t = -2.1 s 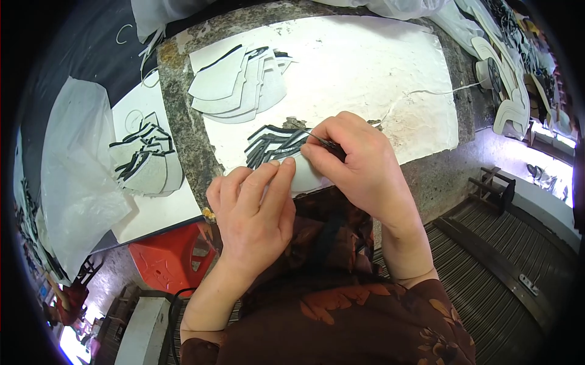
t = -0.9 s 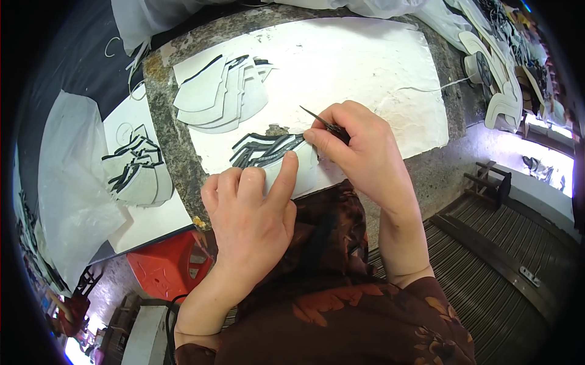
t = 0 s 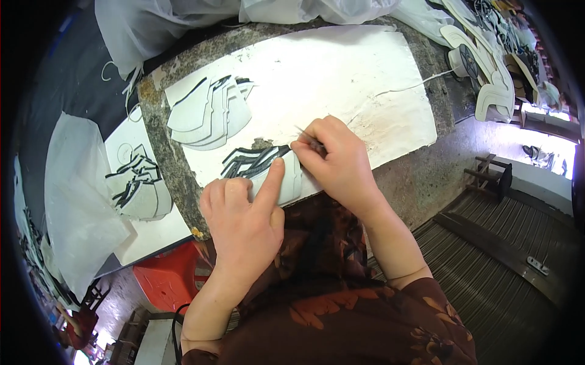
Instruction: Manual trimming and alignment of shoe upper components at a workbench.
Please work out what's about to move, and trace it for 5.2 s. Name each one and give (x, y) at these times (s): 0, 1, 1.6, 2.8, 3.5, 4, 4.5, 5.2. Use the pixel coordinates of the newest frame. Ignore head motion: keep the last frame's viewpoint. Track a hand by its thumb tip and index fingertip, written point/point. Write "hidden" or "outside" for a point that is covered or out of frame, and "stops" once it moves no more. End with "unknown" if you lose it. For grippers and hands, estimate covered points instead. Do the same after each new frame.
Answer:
black thread snips: (314, 143) (348, 156) (350, 163) (291, 163) (299, 135) (314, 196) (317, 183) (292, 173)
thin white reinforcing tape: (388, 92) (402, 118) (396, 126) (396, 112) (397, 104) (390, 116) (383, 123) (361, 117)
grey shoe piece with black trim: (285, 180) (287, 198) (286, 215) (265, 214) (231, 182) (188, 116) stops
left hand: (265, 203)/(280, 167) (280, 201)/(269, 182) (270, 219)/(277, 172) (276, 183)/(279, 162) (234, 151)/(222, 117) (283, 178)/(287, 150) (279, 198)/(275, 194) (263, 216)/(264, 196)
right hand: (298, 146)/(309, 143) (306, 181)/(307, 173) (310, 192)/(311, 186) (302, 171)/(287, 163) (305, 141)/(283, 150) (302, 204)/(286, 188) (295, 195)/(297, 184) (277, 180)/(283, 175)

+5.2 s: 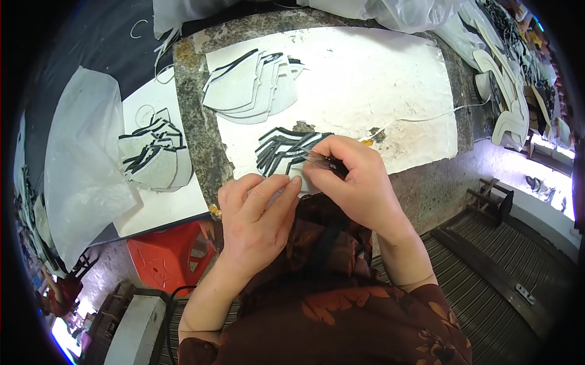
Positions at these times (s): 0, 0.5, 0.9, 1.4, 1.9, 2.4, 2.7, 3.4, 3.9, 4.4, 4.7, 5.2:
black thread snips: (327, 162) (319, 163) (318, 165) (328, 159) (332, 156) (338, 150) (341, 145) (345, 134) (346, 131) (354, 123) (366, 127) (375, 142)
thin white reinforcing tape: (402, 120) (403, 120) (403, 120) (404, 120) (408, 119) (410, 117) (411, 116) (423, 106) (426, 101) (444, 97) (437, 100) (442, 120)
grey shoe piece with black trim: (305, 179) (305, 179) (305, 179) (305, 179) (305, 179) (305, 179) (305, 179) (305, 179) (305, 179) (329, 167) (332, 170) (353, 194)
left hand: (289, 202)/(297, 181) (288, 201)/(295, 180) (287, 200)/(294, 178) (287, 191)/(294, 178) (287, 192)/(301, 166) (289, 198)/(304, 166) (291, 198)/(308, 165) (295, 195)/(317, 157) (296, 191)/(320, 154) (288, 190)/(305, 152) (290, 190)/(290, 151) (320, 191)/(311, 178)
right hand: (312, 167)/(318, 163) (306, 168)/(312, 158) (306, 168)/(313, 161) (324, 163)/(328, 156) (327, 162)/(333, 158) (330, 156)/(336, 149) (330, 152)/(338, 143) (335, 138)/(344, 134) (338, 136)/(344, 134) (343, 133)/(343, 144) (347, 141)/(346, 142) (354, 161)/(355, 164)

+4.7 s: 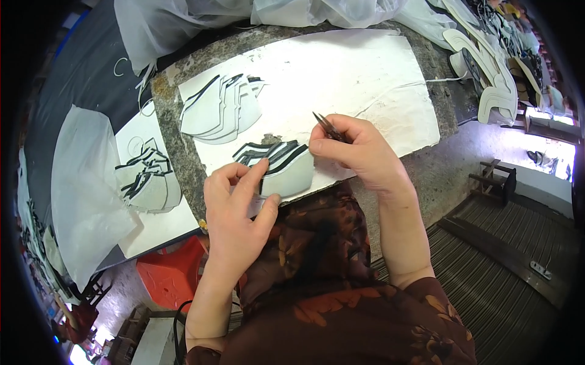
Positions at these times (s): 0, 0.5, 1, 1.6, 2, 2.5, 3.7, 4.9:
black thread snips: (330, 129) (335, 142) (329, 155) (337, 169) (310, 175) (302, 177) (296, 173) (311, 161)
thin white reinforcing tape: (398, 88) (401, 107) (401, 110) (390, 113) (389, 108) (394, 107) (382, 106) (389, 100)
grey shoe piece with black trim: (288, 175) (301, 192) (297, 215) (283, 227) (268, 222) (266, 222) (262, 225) (268, 223)
left hand: (268, 199)/(261, 163) (291, 197)/(281, 186) (301, 195)/(293, 185) (296, 202)/(294, 193) (274, 195)/(277, 179) (267, 191)/(268, 170) (272, 196)/(274, 180) (281, 196)/(278, 180)
right hand: (312, 145)/(313, 146) (317, 163)/(319, 166) (311, 172)/(311, 173) (320, 179)/(313, 172) (322, 174)/(299, 163) (300, 191)/(293, 170) (286, 189)/(278, 171) (290, 177)/(292, 171)

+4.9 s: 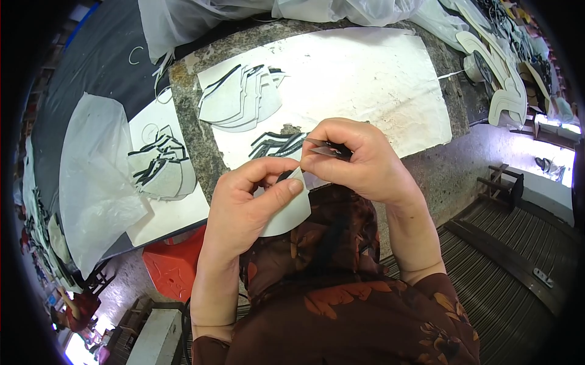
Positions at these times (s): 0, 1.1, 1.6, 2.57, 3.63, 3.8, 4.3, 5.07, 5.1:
black thread snips: (330, 150) (295, 144) (299, 142) (339, 142) (303, 184) (287, 166) (292, 175) (315, 229) (313, 240)
thin white reinforcing tape: (407, 93) (434, 87) (433, 90) (412, 99) (412, 116) (417, 95) (418, 100) (374, 149) (374, 152)
grey shoe piece with black trim: (286, 209) (267, 182) (262, 183) (277, 173) (230, 108) (224, 99) stops
left hand: (299, 184)/(295, 168) (269, 161)/(267, 161) (265, 159)/(259, 169) (266, 158)/(269, 157) (274, 155)/(275, 158) (257, 161)/(253, 166) (251, 176)/(247, 183) (280, 199)/(283, 183) (280, 198)/(284, 183)
right hand: (309, 164)/(311, 159) (288, 163)/(288, 159) (291, 162)/(289, 157) (319, 157)/(313, 155) (321, 185)/(306, 173) (287, 180)/(281, 167) (286, 188)/(291, 171) (303, 223)/(305, 217) (298, 240)/(299, 234)

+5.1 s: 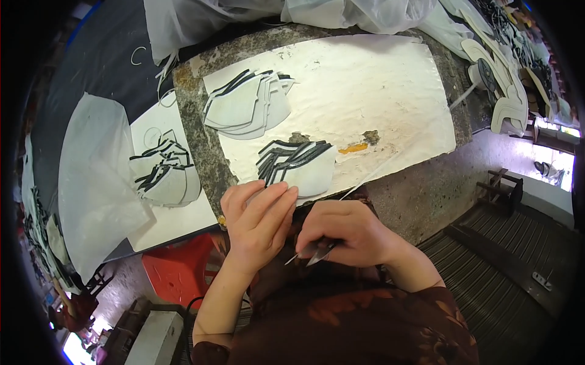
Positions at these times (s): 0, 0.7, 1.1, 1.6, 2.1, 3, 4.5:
black thread snips: (322, 251) (313, 167) (312, 166) (313, 167) (326, 161) (340, 150) (352, 131)
thin white reinforcing tape: (384, 164) (402, 125) (403, 124) (405, 126) (407, 124) (411, 117) (424, 117)
grey shoe piece with black trim: (310, 174) (310, 174) (310, 174) (310, 174) (310, 174) (310, 174) (326, 170)
left hand: (288, 208)/(292, 193) (292, 200)/(296, 184) (292, 200)/(295, 185) (292, 198)/(295, 186) (293, 195)/(297, 176) (292, 198)/(305, 169) (290, 197)/(305, 158)
right hand: (307, 250)/(308, 245) (306, 171)/(310, 165) (306, 169)/(311, 164) (307, 170)/(313, 162) (319, 167)/(325, 160) (331, 155)/(337, 149) (337, 140)/(341, 142)

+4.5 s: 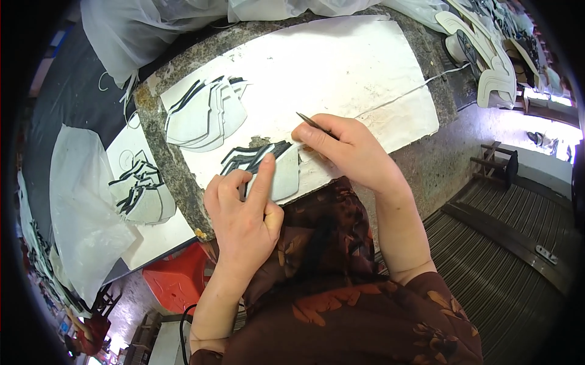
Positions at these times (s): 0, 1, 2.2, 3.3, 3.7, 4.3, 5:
black thread snips: (316, 126) (326, 147) (323, 153) (267, 177) (266, 162) (306, 203) (303, 200)
thin white reinforcing tape: (395, 99) (399, 105) (402, 105) (381, 106) (381, 106) (381, 121) (373, 132)
grey shoe piece with black trim: (282, 176) (284, 199) (277, 219) (256, 217) (254, 212) (193, 136) (193, 136)
left hand: (262, 202)/(269, 161) (287, 191)/(276, 186) (288, 205)/(287, 187) (254, 190)/(255, 181) (251, 182)/(252, 174) (259, 175)/(257, 138) (258, 189)/(260, 188)
right hand: (300, 137)/(307, 139) (307, 169)/(312, 169) (300, 174)/(303, 176) (273, 182)/(270, 182) (274, 163)/(272, 178) (299, 210)/(288, 196) (283, 214)/(275, 197)

